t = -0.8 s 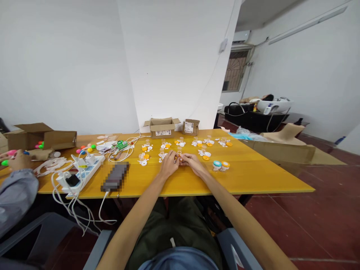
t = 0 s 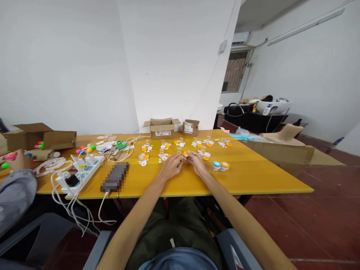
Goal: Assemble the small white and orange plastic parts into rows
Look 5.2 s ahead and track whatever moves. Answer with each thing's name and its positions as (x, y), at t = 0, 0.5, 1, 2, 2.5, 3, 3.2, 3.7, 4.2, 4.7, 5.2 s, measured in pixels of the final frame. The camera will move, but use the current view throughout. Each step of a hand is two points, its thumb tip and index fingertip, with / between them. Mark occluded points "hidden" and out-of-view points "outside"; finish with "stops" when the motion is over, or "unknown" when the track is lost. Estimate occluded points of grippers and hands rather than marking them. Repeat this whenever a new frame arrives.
orange plastic cap: (185, 154) (184, 155) (183, 159) (185, 158) (186, 157) (185, 159) (185, 160) (185, 161) (185, 162) (185, 162) hidden
left hand: (181, 162)/(183, 164) (180, 164)/(183, 167) (179, 159)/(182, 157) (179, 159)/(183, 160) (180, 160)/(182, 163) (181, 164)/(183, 166) (181, 164)/(183, 167) (181, 164)/(183, 167) (180, 164)/(183, 167) (175, 154)/(178, 157) (164, 149)/(168, 151)
right hand: (184, 151)/(185, 155) (184, 152)/(184, 155) (180, 155)/(180, 158) (180, 156)/(178, 157) (184, 153)/(183, 155) (184, 157)/(180, 158) (184, 159)/(180, 159) (184, 157)/(181, 158) (186, 158)/(182, 158) (188, 157)/(183, 155) (172, 165)/(180, 152)

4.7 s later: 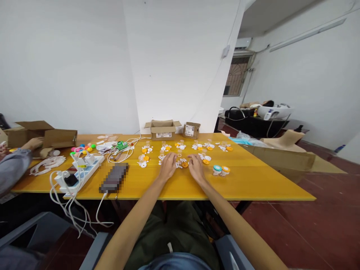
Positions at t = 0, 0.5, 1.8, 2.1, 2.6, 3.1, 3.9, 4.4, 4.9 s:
left hand: (175, 157)/(178, 159) (165, 151)/(169, 153) (174, 161)/(175, 164) (174, 163)/(177, 165) (170, 160)/(175, 157) (173, 159)/(176, 158) (175, 161)/(177, 162) stops
right hand: (188, 160)/(184, 158) (172, 168)/(180, 154) (176, 172)/(184, 160) (177, 171)/(184, 159) (175, 164)/(183, 153) (174, 161)/(177, 150) (191, 157)/(194, 147) (195, 149)/(205, 145) (202, 150)/(206, 148)

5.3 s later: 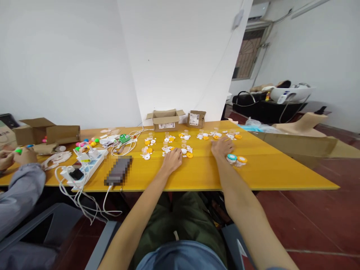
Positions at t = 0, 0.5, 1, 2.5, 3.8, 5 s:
orange cap with white and clear parts: (167, 150) (167, 150) (167, 150) (167, 150) (171, 149) (178, 147)
left hand: (180, 154)/(181, 155) (186, 158)/(187, 160) (188, 161)/(187, 165) (187, 159)/(185, 164) (166, 145)/(163, 141) (181, 150)/(177, 146)
right hand: (212, 140)/(221, 138) (188, 142)/(192, 134) (177, 149)/(177, 142) (191, 146)/(191, 146) (190, 144)/(190, 140) (191, 143)/(191, 141)

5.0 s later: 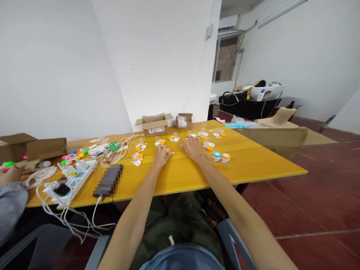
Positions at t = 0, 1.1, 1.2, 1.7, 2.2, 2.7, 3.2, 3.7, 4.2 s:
left hand: (173, 153)/(169, 149) (177, 153)/(177, 143) (173, 154)/(174, 144) (167, 155)/(169, 152) (168, 153)/(170, 152) (167, 153)/(169, 154) (167, 154)/(171, 155) (168, 154)/(171, 154) (167, 157)/(169, 158)
right hand: (182, 145)/(182, 143) (181, 150)/(178, 151) (181, 150)/(178, 151) (180, 151)/(176, 151) (187, 146)/(181, 145) (193, 145)/(184, 142) (204, 145)/(205, 144) (208, 154)/(211, 155) (188, 155)/(189, 156)

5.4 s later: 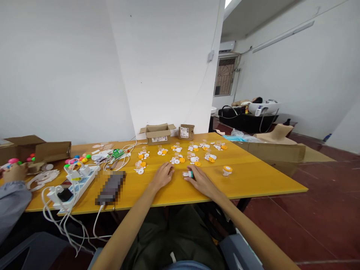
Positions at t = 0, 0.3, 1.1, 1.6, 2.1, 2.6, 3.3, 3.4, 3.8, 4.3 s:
teal-capped plastic toy: (188, 175) (187, 175) (206, 171) stops
orange-capped plastic toy: (227, 170) (227, 170) (227, 170) (206, 175) (185, 181) (171, 165) (168, 166) stops
left hand: (171, 171)/(175, 171) (179, 179)/(184, 174) (182, 179)/(185, 179) (181, 178)/(183, 178) (178, 178)/(183, 175) (170, 161)/(169, 168) (166, 157)/(168, 166) stops
right hand: (186, 177)/(184, 171) (186, 178)/(185, 176) (207, 173)/(202, 171) (219, 174)/(219, 167) (186, 183)/(181, 176) (166, 168)/(169, 168) stops

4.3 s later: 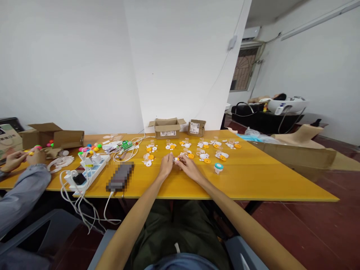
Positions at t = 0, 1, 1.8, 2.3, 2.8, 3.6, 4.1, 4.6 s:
left hand: (173, 151)/(174, 160) (175, 150)/(174, 161) (177, 152)/(175, 161) (179, 154)/(175, 161) (179, 153)/(175, 161) (173, 151)/(172, 156) (166, 156)/(165, 154) (166, 158)/(166, 158)

